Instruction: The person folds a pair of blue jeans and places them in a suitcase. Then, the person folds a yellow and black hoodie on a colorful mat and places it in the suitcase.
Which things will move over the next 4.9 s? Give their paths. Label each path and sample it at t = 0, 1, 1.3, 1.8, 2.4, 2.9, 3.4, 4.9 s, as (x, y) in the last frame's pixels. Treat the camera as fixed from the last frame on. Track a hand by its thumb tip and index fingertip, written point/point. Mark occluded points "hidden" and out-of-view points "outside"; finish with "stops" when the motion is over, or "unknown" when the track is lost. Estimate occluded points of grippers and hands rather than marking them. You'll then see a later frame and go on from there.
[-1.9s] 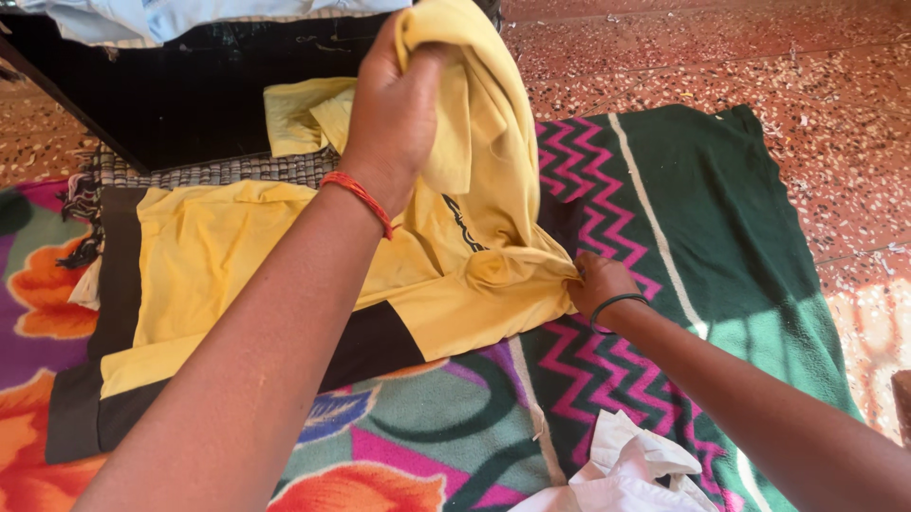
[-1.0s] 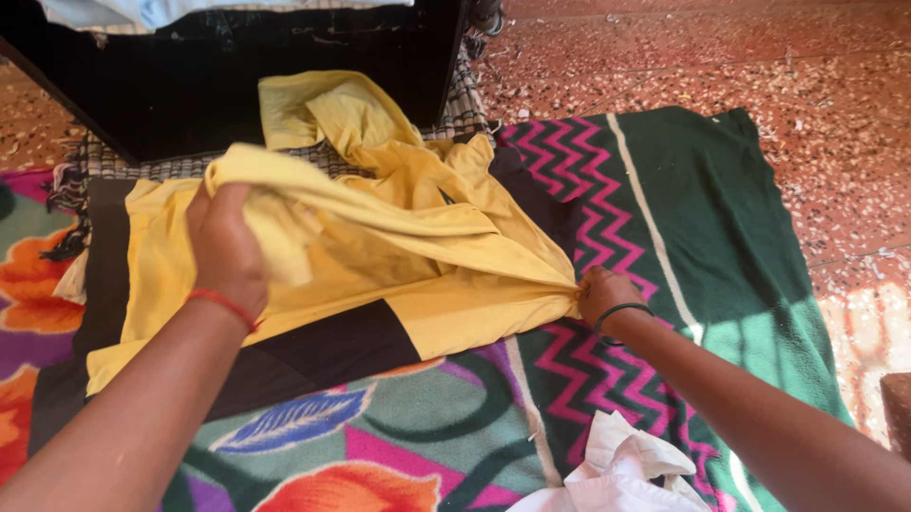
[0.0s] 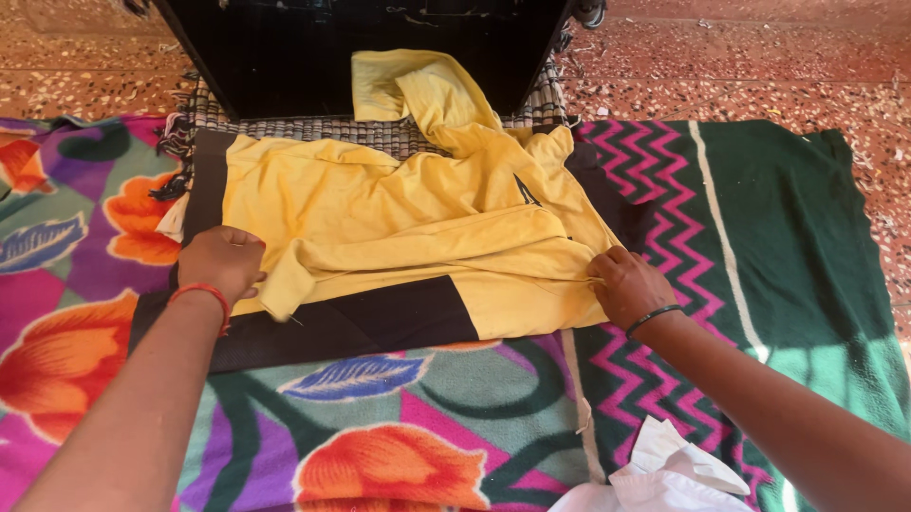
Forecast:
left hand: (256, 246)/(258, 251) (213, 210)/(207, 211) (270, 255)/(268, 240) (297, 251)/(296, 224) (291, 221)/(285, 218) (256, 232)/(235, 231) (272, 335)/(254, 335) (229, 343)/(211, 318)
right hand: (592, 286)/(591, 273) (594, 280)/(594, 276) (592, 281)/(592, 272) (601, 274)/(602, 265) (607, 272)/(607, 264) (621, 284)/(620, 277) (626, 308)/(626, 299) (617, 305)/(612, 288)

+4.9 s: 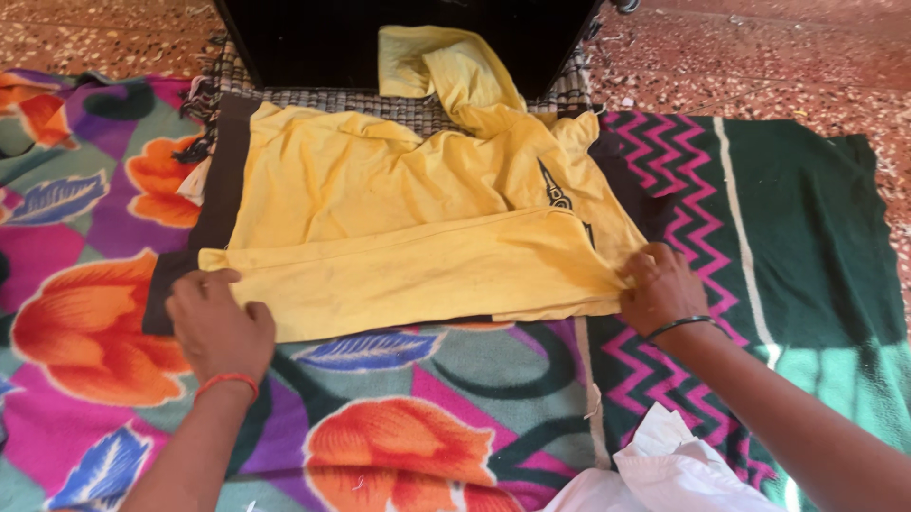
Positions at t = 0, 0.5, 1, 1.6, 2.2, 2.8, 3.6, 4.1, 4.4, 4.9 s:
yellow and black hoodie: (423, 220) (422, 220) (432, 215) (448, 208) (438, 211) (441, 215) (423, 224) (417, 227) (411, 226) (421, 220)
left hand: (252, 303)/(235, 277) (397, 293)/(380, 241) (509, 276)/(504, 221) (541, 238)/(541, 199) (552, 204)/(554, 201) (517, 209)/(492, 164) (509, 210)/(474, 165) (508, 209)/(481, 164) (508, 209)/(483, 164) (555, 226)/(543, 189)
right hand: (628, 290)/(623, 273) (542, 290)/(544, 236) (559, 299)/(559, 241) (636, 267)/(637, 254) (650, 269)/(650, 265) (611, 161)/(614, 144) (642, 126)/(654, 119) (642, 137)/(653, 140) (655, 192)/(664, 175) (662, 182)/(657, 183)

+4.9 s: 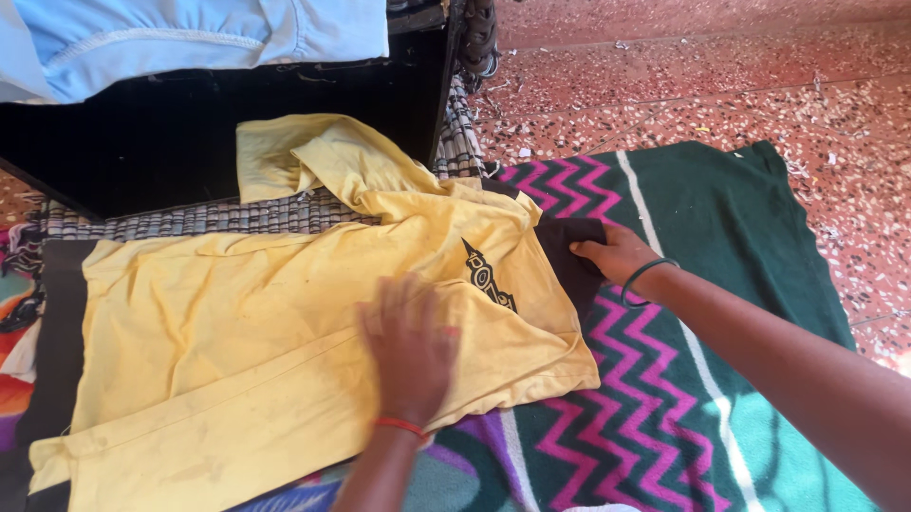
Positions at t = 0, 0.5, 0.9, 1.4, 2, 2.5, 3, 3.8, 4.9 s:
yellow and black hoodie: (316, 338) (325, 340) (324, 336) (318, 340) (335, 336) (345, 353) (319, 347) (308, 349) (309, 359)
left hand: (454, 331)/(431, 292) (574, 377)/(566, 355) (579, 381)/(575, 361) (499, 362)/(490, 365) (387, 353)/(355, 298) (382, 363)/(356, 302) (126, 416)/(159, 337) (83, 265)/(88, 254) (91, 273)/(86, 270)
right hand: (574, 248)/(573, 245) (578, 281)/(603, 246) (592, 266)/(601, 231) (439, 308)/(429, 251) (423, 323)/(413, 261) (425, 308)/(423, 248) (432, 307)/(425, 248) (401, 332)/(392, 267) (400, 333)/(394, 267)

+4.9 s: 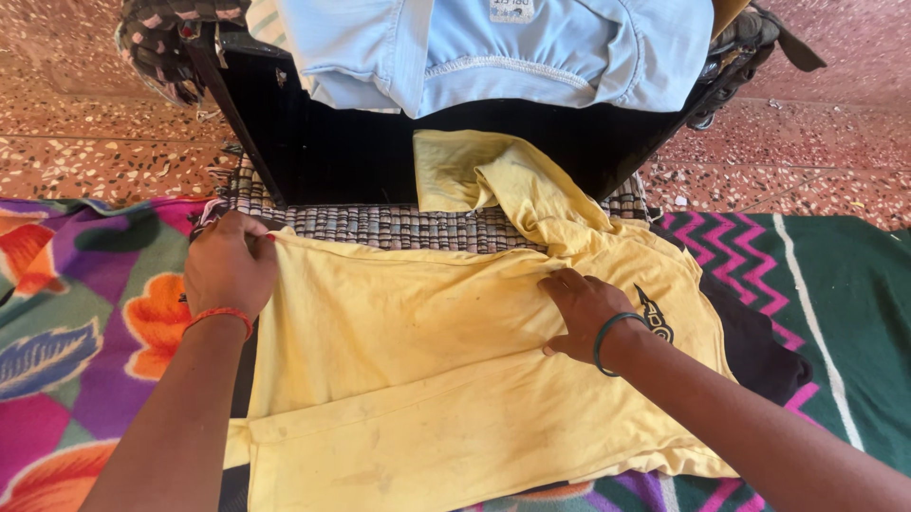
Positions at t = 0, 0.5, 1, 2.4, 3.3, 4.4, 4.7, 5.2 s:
yellow and black hoodie: (463, 363) (460, 358) (459, 356) (449, 365) (466, 382) stops
left hand: (264, 240)/(259, 236) (273, 244)/(272, 233) (258, 231)/(247, 223) (229, 285)/(234, 261) (191, 386)/(217, 369) (231, 353)/(227, 335) (228, 346)/(220, 324) (204, 372)/(206, 346)
right hand: (549, 350)/(545, 281) (547, 349)/(545, 279) (546, 349)/(543, 280) (542, 253)/(542, 243) (578, 340)/(570, 326) (578, 343)/(572, 330) (579, 342)/(573, 333) (580, 344)/(576, 337)

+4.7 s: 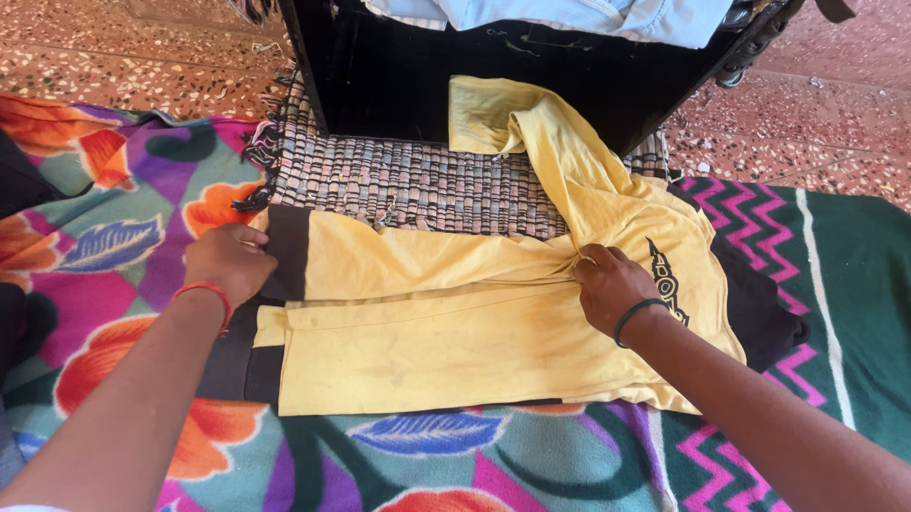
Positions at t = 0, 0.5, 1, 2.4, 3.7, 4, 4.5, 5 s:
yellow and black hoodie: (484, 306) (484, 307) (485, 308) (480, 313) (504, 311) (517, 314) (552, 322) (533, 314)
left hand: (271, 261)/(264, 242) (252, 277)/(254, 256) (281, 266)/(279, 251) (355, 288)/(328, 231) (458, 252)/(434, 203) (558, 196)/(527, 164) (579, 138)/(566, 140) (780, 244)/(771, 215)
right hand: (587, 287)/(582, 279) (587, 289)/(584, 283) (587, 290)/(585, 283) (471, 314)/(482, 253) (648, 294)/(657, 246) (669, 283)/(677, 230) (665, 291)/(665, 237) (671, 280)/(672, 266)

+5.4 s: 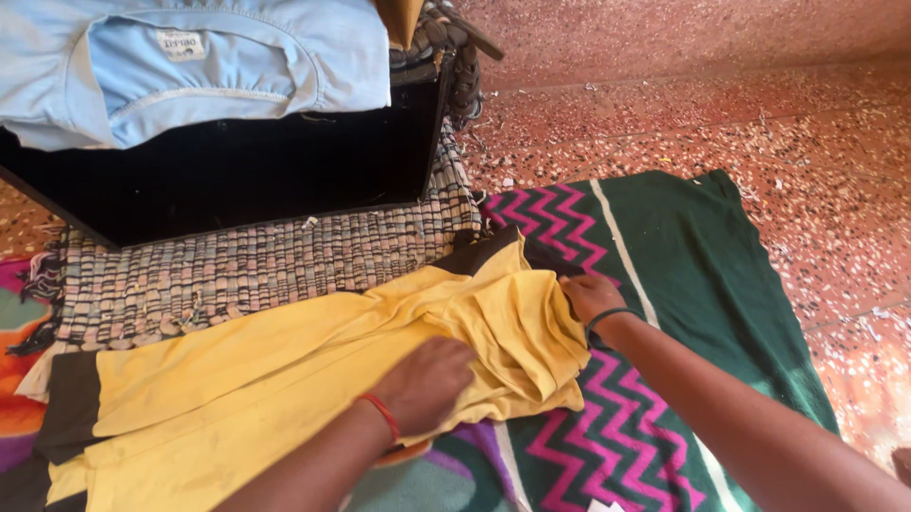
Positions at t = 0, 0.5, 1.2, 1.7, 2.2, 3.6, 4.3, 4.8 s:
yellow and black hoodie: (327, 377) (311, 389) (306, 382) (298, 381) (295, 386) (323, 375) stops
left hand: (453, 391)/(459, 387) (386, 362)/(377, 312) (382, 351)/(368, 304) (376, 341)/(347, 293) (378, 340)/(344, 291) (434, 314)/(438, 313) (440, 333)/(441, 324) (444, 339)/(443, 306)
right hand: (561, 279)/(561, 290) (564, 301)/(574, 269) (516, 268)/(531, 271) (496, 236)/(514, 245) (519, 228)/(522, 225) (520, 306)/(535, 289) (532, 302)/(541, 294) (533, 305)/(544, 299)

